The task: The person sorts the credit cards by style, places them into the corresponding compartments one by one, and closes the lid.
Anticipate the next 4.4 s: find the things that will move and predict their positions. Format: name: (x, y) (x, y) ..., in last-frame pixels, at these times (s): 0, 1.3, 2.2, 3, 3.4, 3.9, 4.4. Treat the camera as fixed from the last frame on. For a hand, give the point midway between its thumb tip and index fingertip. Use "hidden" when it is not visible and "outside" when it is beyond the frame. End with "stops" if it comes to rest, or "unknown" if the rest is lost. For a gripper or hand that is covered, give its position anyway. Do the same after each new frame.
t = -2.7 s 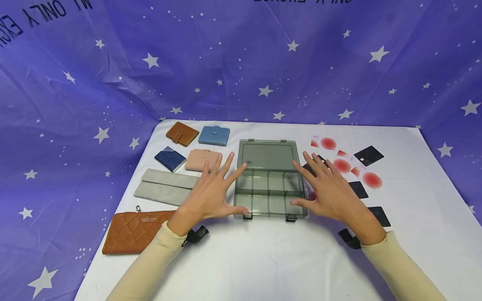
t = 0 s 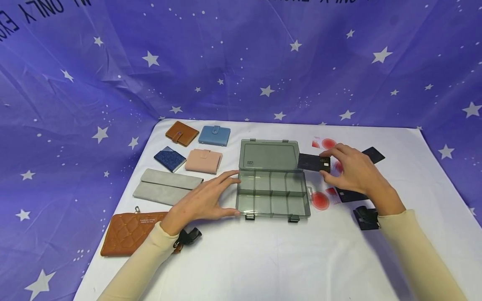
black credit card: (314, 163) (259, 181) (252, 183) stops
right hand: (322, 166) (261, 180) (258, 185) (291, 169) (328, 160) (343, 161) (343, 161)

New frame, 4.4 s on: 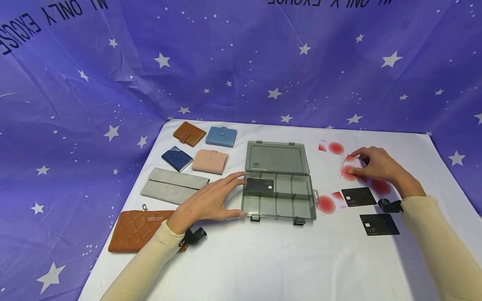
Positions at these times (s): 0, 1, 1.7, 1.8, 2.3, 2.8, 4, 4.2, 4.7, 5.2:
red and white card: (351, 169) (342, 168) (296, 183) (290, 188) (266, 202) (258, 206) stops
right hand: (350, 165) (350, 161) (308, 179) (301, 183) (275, 198) (268, 204) (278, 197) (297, 176) (333, 147) (338, 148)

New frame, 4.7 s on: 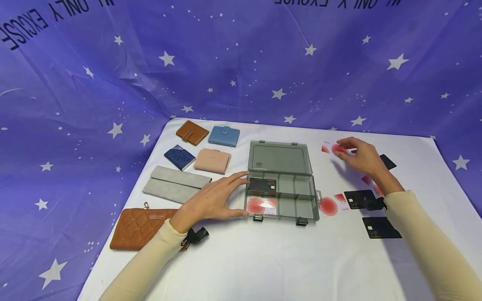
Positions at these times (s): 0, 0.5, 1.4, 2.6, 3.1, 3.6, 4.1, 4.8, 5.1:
red and white card: (334, 149) (335, 149) (335, 150) (283, 183) (268, 201) (262, 206) stops
right hand: (337, 149) (341, 150) (342, 149) (290, 180) (272, 199) (269, 204) (269, 204) (317, 186) (335, 193)

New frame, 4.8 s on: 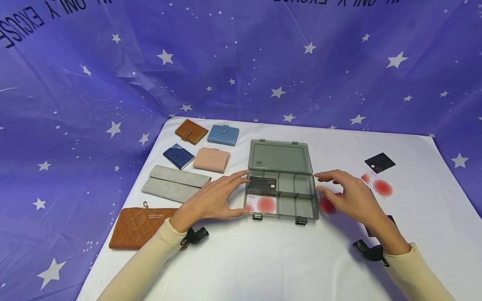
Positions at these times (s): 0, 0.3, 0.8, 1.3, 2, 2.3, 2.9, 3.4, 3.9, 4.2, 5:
red and white card: (331, 204) (331, 204) (332, 203) (333, 203) (333, 202) (334, 202) (339, 202) (343, 188) (303, 186) (277, 197) (262, 204)
right hand: (317, 185) (335, 192) (338, 204) (337, 206) (338, 206) (339, 207) (345, 204) (352, 186) (313, 186) (285, 195) (270, 204)

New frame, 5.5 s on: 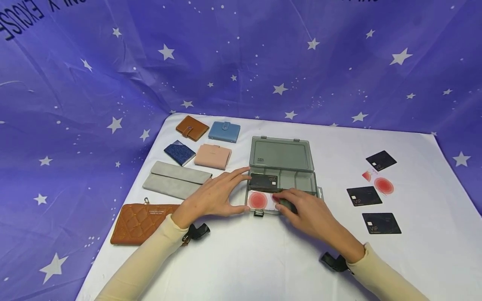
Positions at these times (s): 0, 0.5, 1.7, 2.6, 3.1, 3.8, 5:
black credit card: (364, 196) (364, 196) (364, 196) (369, 197) (372, 195) (332, 175) (267, 180)
right hand: (274, 203) (299, 194) (368, 196) (372, 203) (377, 193) (340, 172) (272, 178)

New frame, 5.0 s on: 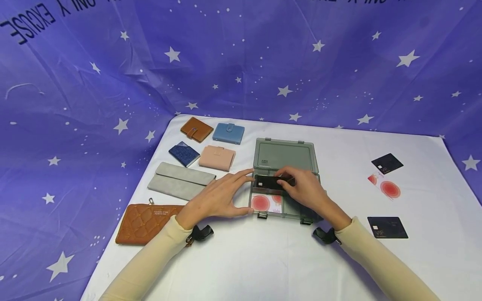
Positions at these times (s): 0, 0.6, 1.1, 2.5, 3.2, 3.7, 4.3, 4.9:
black credit card: (387, 163) (387, 163) (387, 163) (387, 163) (390, 169) (392, 171) (394, 170) (353, 153)
right hand: (276, 180) (274, 181) (277, 180) (385, 157) (398, 171) (398, 174) (406, 166) (367, 150)

